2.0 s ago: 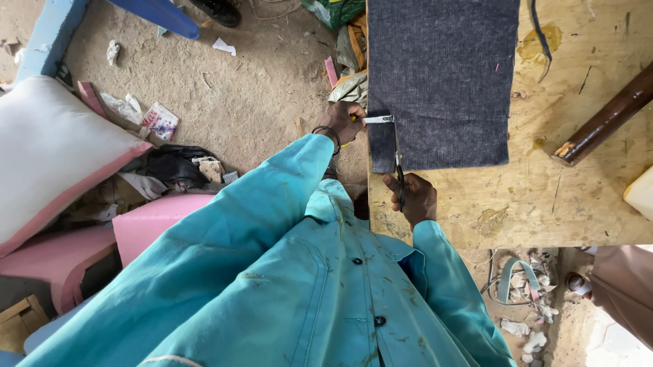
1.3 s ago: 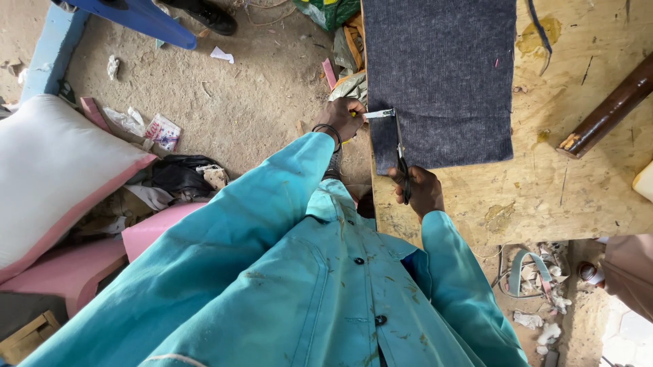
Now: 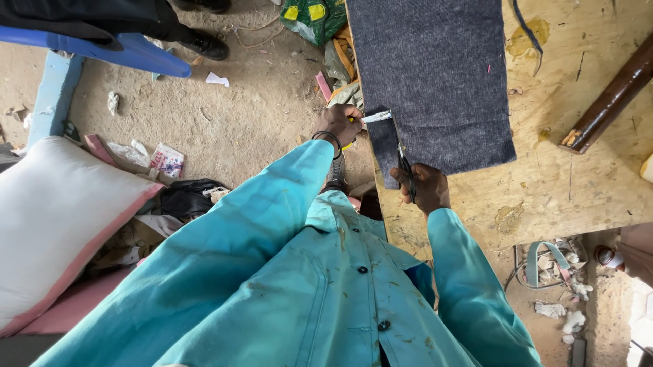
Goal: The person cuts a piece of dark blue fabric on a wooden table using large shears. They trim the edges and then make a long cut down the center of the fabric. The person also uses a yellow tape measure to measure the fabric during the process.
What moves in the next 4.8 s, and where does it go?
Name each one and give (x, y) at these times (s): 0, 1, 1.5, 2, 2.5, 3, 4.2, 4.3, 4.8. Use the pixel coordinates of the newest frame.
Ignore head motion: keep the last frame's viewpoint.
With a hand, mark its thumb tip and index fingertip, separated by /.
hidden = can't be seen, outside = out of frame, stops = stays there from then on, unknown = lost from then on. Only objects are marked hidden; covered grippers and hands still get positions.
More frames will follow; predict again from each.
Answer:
black-handled shears: (401, 154) (398, 149) (401, 140) (399, 141) (400, 134) (399, 125) (398, 118) (398, 117) (398, 111)
yellow tape measure: (352, 121) (342, 129) (344, 128) (344, 125) (343, 122) (342, 117) (344, 109) stops
left hand: (364, 124)/(365, 120) (355, 114)/(357, 114) (359, 114)/(359, 112) (359, 112)/(359, 109) (360, 108)/(361, 106) (359, 100)/(361, 98) (358, 92)/(360, 88) (359, 93)/(360, 88) (359, 88)/(360, 84)
right hand: (390, 171)/(400, 185) (384, 165)/(396, 185) (390, 155)/(399, 175) (388, 158)/(397, 173) (388, 150)/(398, 168) (388, 137)/(394, 158) (386, 134)/(398, 152) (387, 133)/(398, 152) (388, 122)/(397, 143)

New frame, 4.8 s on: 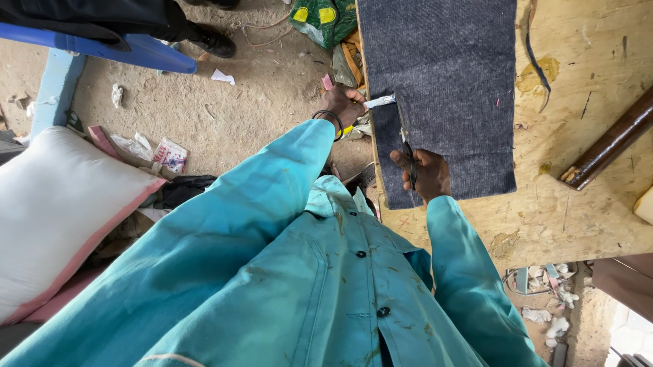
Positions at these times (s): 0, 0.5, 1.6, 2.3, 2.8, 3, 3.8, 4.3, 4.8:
black-handled shears: (404, 139) (403, 131) (401, 122) (402, 115) (403, 110) (404, 108) (405, 139) (524, 200) (533, 178)
yellow tape measure: (350, 125) (349, 121) (348, 109) (348, 112) (348, 108) (348, 105) (348, 102) (360, 102) (375, 138)
left hand: (367, 108)/(368, 104) (365, 104)/(367, 100) (363, 89)/(367, 85) (366, 94)/(366, 90) (365, 88)/(364, 85) (366, 87)/(367, 83) (365, 77)/(365, 76) (377, 69)/(375, 65) (398, 116)/(396, 113)
right hand: (394, 150)/(402, 169) (396, 139)/(400, 162) (391, 132)/(399, 154) (395, 125)/(399, 147) (394, 121)/(401, 144) (396, 118)/(400, 142) (392, 156)/(403, 172) (487, 204)/(504, 219) (495, 200)/(507, 200)

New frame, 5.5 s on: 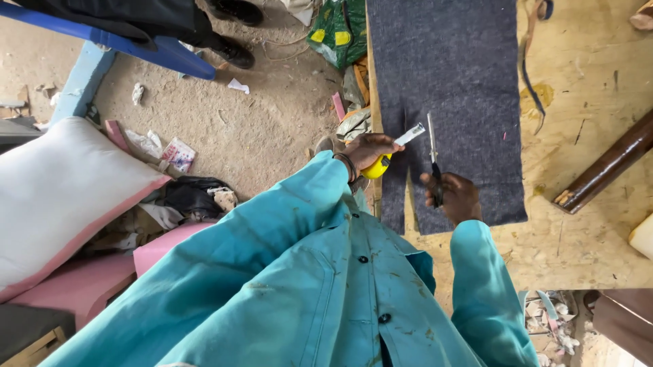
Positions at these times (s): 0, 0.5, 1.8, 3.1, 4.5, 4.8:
black-handled shears: (434, 160) (420, 161) (422, 183) (412, 132) (411, 123) (409, 120)
yellow tape measure: (377, 165) (369, 159) (370, 137) (358, 123) (359, 123) (357, 111)
dark blue fabric: (446, 107) (440, 92) (447, 99) stops
left hand: (402, 146)/(400, 146) (392, 135)/(393, 139) (382, 121)/(382, 123) (374, 101)/(374, 99) (374, 103)/(377, 104) (373, 90)/(377, 92)
right hand: (422, 176)/(426, 184) (417, 180)/(422, 198) (419, 200)/(422, 218) (403, 145)/(407, 164) (403, 136)/(409, 155) (400, 134)/(407, 152)

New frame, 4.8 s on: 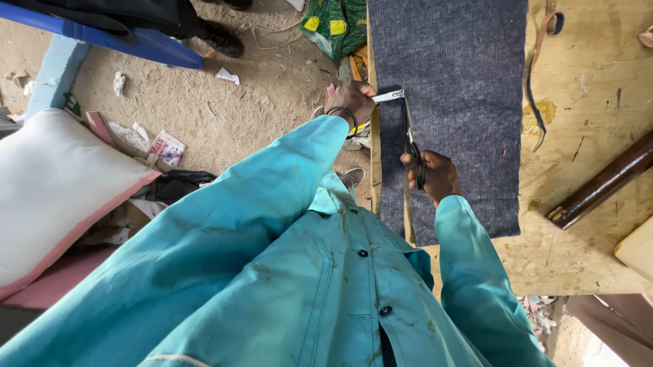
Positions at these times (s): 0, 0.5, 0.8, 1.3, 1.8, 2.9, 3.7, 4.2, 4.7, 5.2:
black-handled shears: (411, 138) (412, 129) (412, 123) (413, 117) (413, 110) (411, 90) (409, 74) stops
yellow tape measure: (358, 123) (358, 122) (357, 114) (355, 109) (356, 106) (355, 92) (353, 82) (353, 75) (353, 69) (356, 68)
left hand: (374, 102)/(378, 104) (375, 101)/(380, 101) (374, 91)/(378, 92) (373, 88)/(377, 89) (370, 85)/(376, 86) (372, 69)/(376, 71) (367, 61)/(375, 62) (368, 50)/(375, 50) (362, 46)/(375, 40) (361, 51)/(375, 39)
right hand: (402, 153)/(408, 169) (402, 144)/(410, 162) (404, 133)/(407, 155) (404, 131)/(410, 150) (402, 125)/(410, 145) (401, 99)/(403, 125) (398, 85)/(406, 111) (394, 92)/(413, 113) (398, 84)/(406, 109) (394, 88)/(411, 110)

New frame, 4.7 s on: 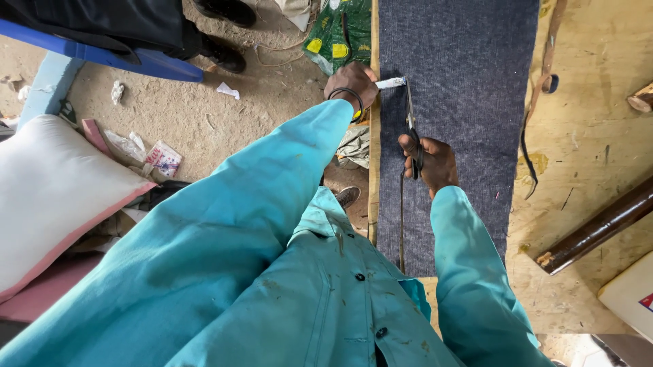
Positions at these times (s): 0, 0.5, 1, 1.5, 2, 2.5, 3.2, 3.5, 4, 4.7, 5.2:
black-handled shears: (411, 123) (411, 122) (411, 109) (413, 97) (415, 86) (415, 77) (417, 73) (419, 65) (418, 60) (419, 49) (415, 49)
yellow tape measure: (357, 111) (360, 110) (360, 103) (361, 93) (361, 86) (361, 78) (363, 68) (364, 64) (362, 59) (362, 49) (359, 47)
left hand: (366, 90)/(379, 85) (365, 95)/(379, 84) (366, 87)/(378, 74) (368, 73)/(380, 65) (370, 63)/(381, 58) (369, 56)/(381, 52) (371, 48)/(384, 43) (371, 44)/(384, 39) (370, 40)/(383, 35) (374, 26)/(385, 23) (372, 22)/(380, 22)
right hand: (401, 137)/(407, 158) (397, 139)/(412, 160) (398, 124)/(418, 148) (399, 112)/(415, 137) (405, 95)/(409, 123) (409, 86)/(407, 115) (407, 84)/(411, 109) (409, 74)/(413, 105) (409, 69)/(408, 99) (407, 59)/(412, 89) (404, 69)/(401, 81)

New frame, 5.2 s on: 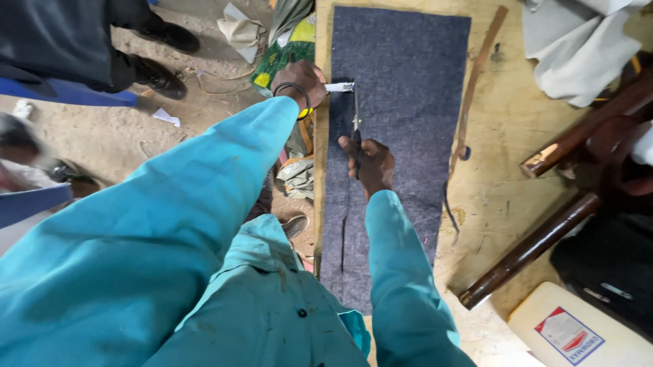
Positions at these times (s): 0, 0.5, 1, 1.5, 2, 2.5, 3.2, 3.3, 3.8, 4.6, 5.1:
black-handled shears: (356, 124) (355, 120) (355, 115) (358, 112) (360, 110) (363, 107) (365, 92) (365, 93) (366, 83) (369, 72) (367, 72)
yellow tape measure: (305, 110) (304, 110) (308, 101) (314, 96) (317, 90) (319, 88) (321, 82) (322, 81) (323, 82) (322, 66) (324, 62)
left hand: (317, 90)/(325, 89) (316, 90)/(324, 89) (317, 84)/(325, 82) (321, 81)/(327, 81) (324, 69)/(324, 74) (325, 72)/(329, 74) (327, 67)/(330, 66) (327, 67)/(330, 65) (328, 64)/(330, 64) (326, 45)/(332, 51) (332, 39)/(336, 44)
right hand: (347, 141)/(344, 151) (342, 135)/(349, 153) (344, 123)/(349, 149) (346, 122)/(351, 145) (348, 123)/(354, 143) (350, 119)/(360, 141) (354, 101)/(356, 126) (353, 103)/(358, 124) (359, 88)/(356, 118) (362, 77)/(359, 107) (351, 81)/(359, 105)

